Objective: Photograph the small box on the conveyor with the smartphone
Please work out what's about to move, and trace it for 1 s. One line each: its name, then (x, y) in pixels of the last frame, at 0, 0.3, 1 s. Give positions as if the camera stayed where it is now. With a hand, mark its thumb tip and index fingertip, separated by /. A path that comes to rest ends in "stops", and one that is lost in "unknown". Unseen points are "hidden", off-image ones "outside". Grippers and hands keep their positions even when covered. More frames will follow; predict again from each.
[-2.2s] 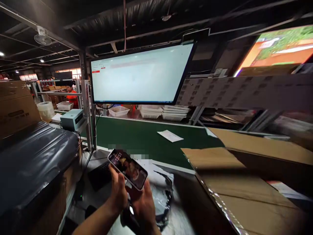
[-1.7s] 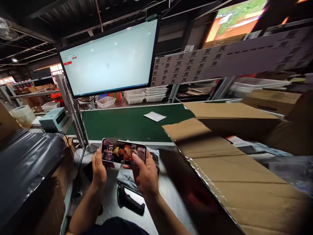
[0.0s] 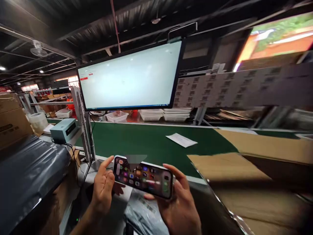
smartphone in a white case: (143, 177) (140, 148) (114, 198)
left hand: (112, 172)/(111, 157) (119, 163)/(99, 132) (107, 198)/(118, 192)

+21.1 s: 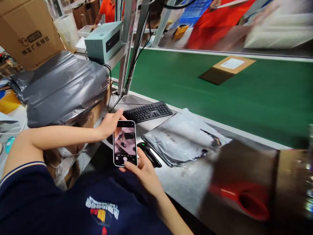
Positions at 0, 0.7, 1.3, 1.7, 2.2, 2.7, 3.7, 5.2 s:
smartphone in a white case: (125, 143) (140, 140) (140, 141) (141, 142) (141, 142) (142, 142) (143, 143) (139, 144)
left hand: (123, 109)/(126, 126) (139, 145)/(131, 129) (131, 140)/(128, 131) (131, 141)/(130, 130) (132, 141)/(130, 131) (136, 139)/(131, 130) (138, 138)/(133, 131) (138, 134)/(126, 131)
right hand: (122, 159)/(125, 148) (132, 151)/(139, 141) (135, 153)/(141, 141) (137, 152)/(142, 140) (141, 151)/(142, 139) (142, 151)/(142, 140) (142, 152)/(141, 142) (138, 153)/(139, 143)

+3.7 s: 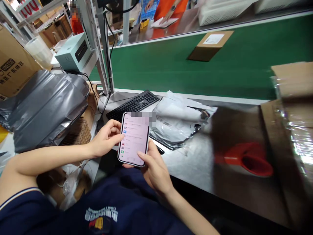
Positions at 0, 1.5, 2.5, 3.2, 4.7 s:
left hand: (126, 136)/(121, 130) (125, 132)/(116, 132) (120, 125)/(113, 130) (129, 137)/(118, 128) (123, 128)/(120, 129)

